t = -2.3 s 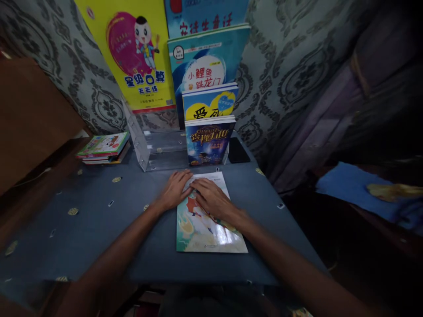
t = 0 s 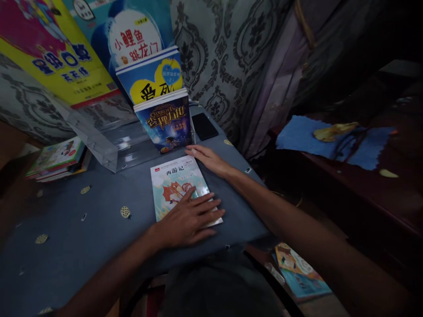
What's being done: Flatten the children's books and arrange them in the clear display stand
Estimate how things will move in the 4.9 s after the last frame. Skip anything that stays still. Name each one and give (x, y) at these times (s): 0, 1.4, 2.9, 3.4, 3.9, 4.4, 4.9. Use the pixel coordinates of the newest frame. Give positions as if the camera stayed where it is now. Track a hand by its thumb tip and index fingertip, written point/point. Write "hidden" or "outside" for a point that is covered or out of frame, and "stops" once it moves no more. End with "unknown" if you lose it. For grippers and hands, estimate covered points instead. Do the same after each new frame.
teal and white Journey to the West (西游记) books: (183, 191) (179, 183) (176, 183) stops
left hand: (214, 229)/(225, 212) (148, 172)/(152, 164) (147, 172)/(151, 165) (147, 172)/(151, 163) (152, 172)/(151, 163) (154, 172)/(154, 165) (204, 211)/(214, 198)
right hand: (189, 151)/(183, 148) (182, 169)/(175, 165) (183, 199)/(175, 185) (181, 196)/(173, 182) (181, 164)/(178, 155) (181, 160)/(178, 153) (182, 160)/(179, 152)

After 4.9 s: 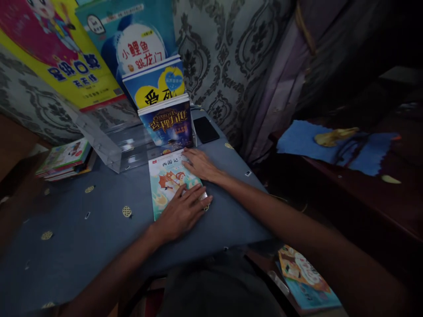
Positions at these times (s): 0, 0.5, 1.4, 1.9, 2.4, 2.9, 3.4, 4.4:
teal and white Journey to the West (西游记) books: (176, 185) (172, 188) (160, 210) (160, 190) (167, 176) (168, 178) (167, 177) (161, 178)
left hand: (203, 212)/(213, 200) (202, 222)/(207, 214) (158, 212)/(154, 200) (157, 192)/(157, 181) (159, 178)/(157, 168) (156, 177)/(159, 168) (155, 177)/(158, 169) (167, 209)/(172, 194)
right hand: (183, 162)/(181, 154) (183, 167)/(184, 159) (190, 202)/(192, 202) (183, 188)/(177, 178) (179, 165)/(177, 157) (181, 163)/(181, 152) (181, 165)/(179, 153) (185, 183)/(180, 168)

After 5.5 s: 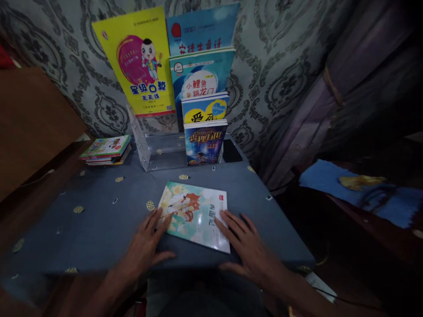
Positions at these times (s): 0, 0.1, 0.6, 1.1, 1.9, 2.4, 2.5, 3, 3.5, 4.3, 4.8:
teal and white Journey to the West (西游记) books: (194, 213) (197, 228) (200, 232) (195, 176) (195, 187) (192, 187) (192, 187) (194, 187) (193, 186) (195, 181) (195, 173)
left hand: (171, 249)/(171, 216) (169, 263)/(172, 228) (155, 245)/(165, 232) (171, 164)/(164, 152) (196, 189)/(198, 181) (199, 189)/(198, 175) (196, 186)/(194, 174) (183, 182)/(182, 174) (206, 208)/(202, 191) (204, 195)/(198, 194) (198, 171)/(196, 178)
right hand: (218, 260)/(213, 220) (228, 269)/(219, 238) (244, 249)/(228, 238) (220, 161)/(227, 172) (215, 174)/(214, 173) (200, 182)/(192, 173) (199, 181)/(194, 172) (203, 178)/(203, 169) (203, 179)/(202, 172) (202, 175)/(200, 170) (221, 157)/(204, 172)

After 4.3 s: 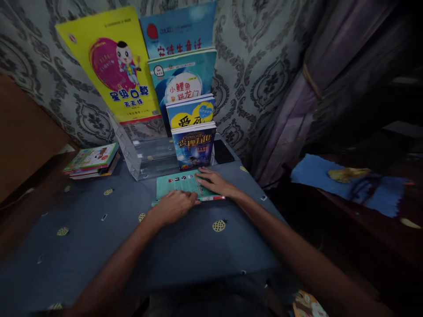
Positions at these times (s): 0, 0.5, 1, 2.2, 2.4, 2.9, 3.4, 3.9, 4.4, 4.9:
teal and white Journey to the West (西游记) books: (188, 188) (186, 180) (188, 193) (187, 194) (189, 206) (195, 205) (193, 198) stops
left hand: (198, 203)/(192, 202) (189, 178)/(188, 185) (199, 217)/(191, 209) (163, 187)/(165, 183) (165, 201)/(162, 201) (187, 241)/(180, 209) (183, 229)/(178, 198) (171, 184)/(172, 176) stops
right hand: (194, 181)/(193, 175) (212, 162)/(197, 177) (197, 183)/(201, 192) (212, 197)/(210, 188) (221, 195)/(218, 189) (205, 185)/(200, 179) (204, 183)/(201, 178) (173, 233)/(166, 222) (174, 237)/(164, 228) (201, 213)/(197, 195)

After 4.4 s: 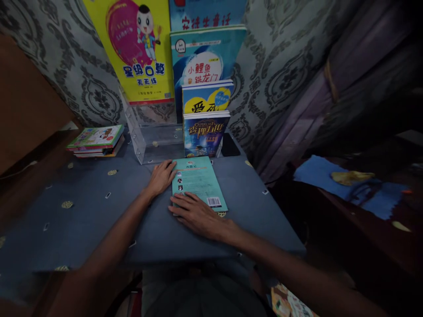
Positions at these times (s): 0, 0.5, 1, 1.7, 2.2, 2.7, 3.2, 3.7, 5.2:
teal and white Journey to the West (西游记) books: (196, 184) (196, 185) (194, 184) (194, 185) (190, 201) (186, 191) (187, 165) (187, 164) (168, 201)
left hand: (175, 171)/(177, 163) (175, 171)/(176, 164) (172, 168)/(168, 159) (193, 187)/(187, 166) (201, 207)/(203, 187) (161, 167)/(163, 167) (164, 148)/(168, 145) (172, 157)/(171, 155) (161, 170)/(159, 175)
right hand: (177, 219)/(168, 210) (204, 199)/(201, 183) (203, 199)/(201, 184) (195, 191)/(189, 181) (198, 187)/(189, 190) (201, 185)/(192, 185) (207, 155)/(195, 152) (210, 154)/(199, 155) (193, 168)/(192, 173)

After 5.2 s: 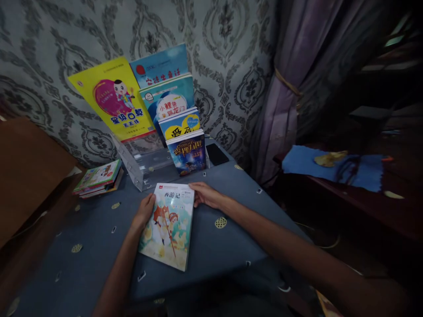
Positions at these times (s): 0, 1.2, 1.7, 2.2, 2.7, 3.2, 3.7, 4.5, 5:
teal and white Journey to the West (西游记) books: (169, 223) (173, 217) (173, 214) (172, 213) (175, 212) (177, 213) (178, 215) stops
left hand: (158, 195)/(157, 200) (183, 222)/(188, 205) (191, 250)/(199, 230) (189, 240)/(191, 219) (154, 196)/(155, 194) (155, 200)/(156, 197) (157, 200)/(161, 193) (183, 192)/(189, 184) (184, 193)/(192, 185)
right hand: (185, 186)/(186, 191) (185, 183)/(189, 188) (186, 180)/(188, 183) (182, 191)/(187, 188) (185, 189)/(187, 186) (183, 188)/(185, 188) (192, 189)/(188, 180) (193, 187)/(189, 186) (196, 185)/(186, 178)

